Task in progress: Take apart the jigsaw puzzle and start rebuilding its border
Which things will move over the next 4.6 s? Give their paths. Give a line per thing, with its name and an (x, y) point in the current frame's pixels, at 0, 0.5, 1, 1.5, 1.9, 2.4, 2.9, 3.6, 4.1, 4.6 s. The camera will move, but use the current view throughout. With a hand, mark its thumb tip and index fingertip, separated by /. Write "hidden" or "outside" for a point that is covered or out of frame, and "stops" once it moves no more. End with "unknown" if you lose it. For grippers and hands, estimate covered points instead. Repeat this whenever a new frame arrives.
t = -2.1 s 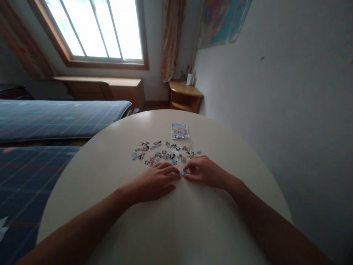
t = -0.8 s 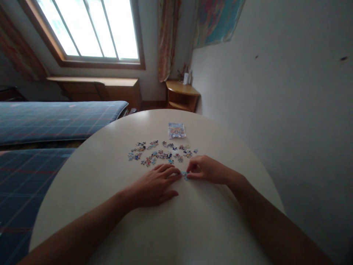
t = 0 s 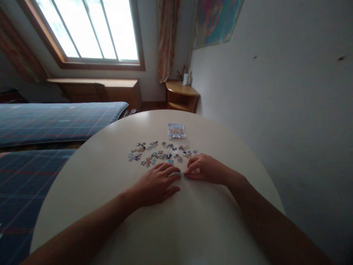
left hand: (178, 188)/(182, 179) (176, 176)/(177, 174) (172, 175)/(176, 174) (172, 175)/(176, 174) (172, 175)/(175, 175) (174, 176)/(174, 175) (162, 176)/(165, 170) (166, 174)/(170, 171) (167, 174)/(171, 170) (168, 179)/(172, 177)
right hand: (187, 177)/(184, 177) (184, 176)/(186, 176) (184, 175)/(181, 177) (185, 176)/(184, 178) (185, 175)/(183, 179) (191, 179)/(187, 173) (185, 179)/(184, 173) (177, 177)/(177, 174) stops

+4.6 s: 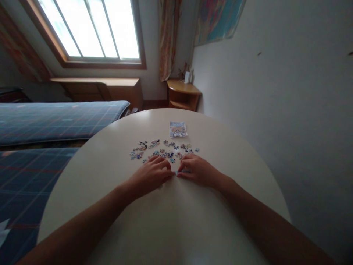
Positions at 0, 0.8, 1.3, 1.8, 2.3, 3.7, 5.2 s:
pale multicolored puzzle piece: (159, 185) (159, 185) (159, 184) (163, 181) stops
left hand: (170, 177)/(174, 176) (165, 173)/(167, 171) (159, 191)/(155, 181) (160, 182)/(158, 181) (158, 178)/(158, 177) (160, 158)/(162, 157) (153, 151)/(155, 146)
right hand: (178, 175)/(180, 173) (189, 176)/(185, 172) (186, 174)/(183, 168) (173, 181)/(170, 177) (191, 156)/(188, 154) (197, 152)/(194, 150) (181, 166)/(173, 159)

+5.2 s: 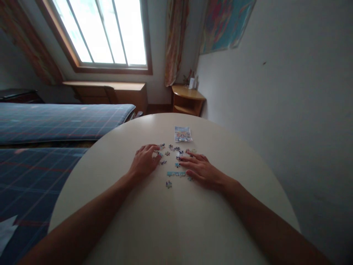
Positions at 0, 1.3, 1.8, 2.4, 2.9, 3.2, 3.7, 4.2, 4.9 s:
dark blue corner puzzle piece: hidden (145, 159) (145, 159) (144, 158) (144, 159) (145, 160) (166, 213) stops
left hand: (158, 155)/(160, 150) (136, 158)/(135, 157) (135, 159)/(133, 160) (143, 160)/(143, 159) (143, 162)/(143, 161) (143, 162)/(143, 160) (165, 212)/(168, 213) (165, 211)/(166, 210) (173, 168)/(181, 158)
right hand: (186, 171)/(178, 163) (196, 162)/(190, 157) (197, 160)/(192, 155) (197, 161)/(191, 156) (197, 160)/(191, 155) (197, 161)/(191, 155) (197, 161)/(191, 155) (197, 161)/(191, 155) (187, 166)/(179, 159)

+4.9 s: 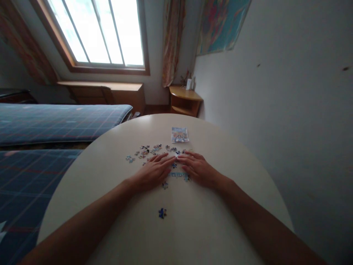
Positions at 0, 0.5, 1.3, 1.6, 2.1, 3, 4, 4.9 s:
dark blue corner puzzle piece: (162, 213) (162, 213) (162, 213) (165, 204) (163, 203) (163, 203) (163, 207) (163, 207)
dark blue edge puzzle piece: hidden (166, 164) (162, 164) (168, 168) (167, 171) (167, 195) (165, 200) (164, 201)
left hand: (170, 169)/(178, 159) (168, 165)/(167, 165) (163, 163)/(163, 165) (167, 168)/(168, 170) (167, 168)/(169, 170) (160, 187)/(159, 185) (160, 198)/(152, 199) (160, 198)/(152, 199)
right hand: (183, 166)/(176, 159) (184, 167)/(178, 162) (168, 214)/(162, 212) (166, 207)/(167, 202) (166, 201)/(175, 198) (169, 201)/(169, 197) (166, 212)/(168, 209) (165, 209)/(168, 214)

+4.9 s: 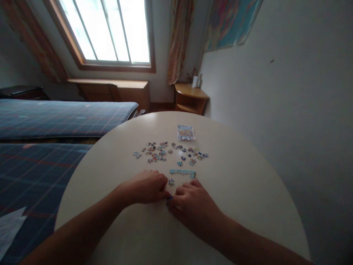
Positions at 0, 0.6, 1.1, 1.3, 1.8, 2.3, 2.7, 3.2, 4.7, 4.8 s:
dark multicolored puzzle piece: hidden hidden hidden hidden hidden hidden hidden (182, 147) (193, 176) (196, 183)
left hand: (166, 194)/(159, 194) (168, 184)/(160, 185) (170, 164)/(175, 155) (170, 163)/(174, 156) (163, 158)/(165, 150) stops
right hand: (171, 205)/(174, 209) (171, 211)/(175, 209) (189, 164)/(187, 153) (186, 165)/(183, 155) (194, 162)/(189, 155) (193, 158)/(189, 151) (193, 159)/(190, 152) (184, 150)/(181, 145) (194, 176)/(191, 176) (197, 182)/(194, 184)

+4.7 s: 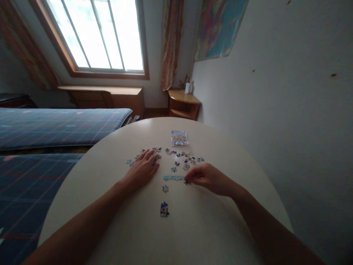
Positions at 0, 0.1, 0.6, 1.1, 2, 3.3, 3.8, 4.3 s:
dark multicolored puzzle piece: (187, 181) (190, 188) (192, 194) stops
right hand: (187, 181)/(185, 181) (191, 187)/(188, 189) (195, 188)/(191, 189) (198, 198)/(194, 196) (201, 161)/(198, 159) (191, 163)/(187, 154) (188, 159)/(185, 157) (188, 159)/(188, 157)

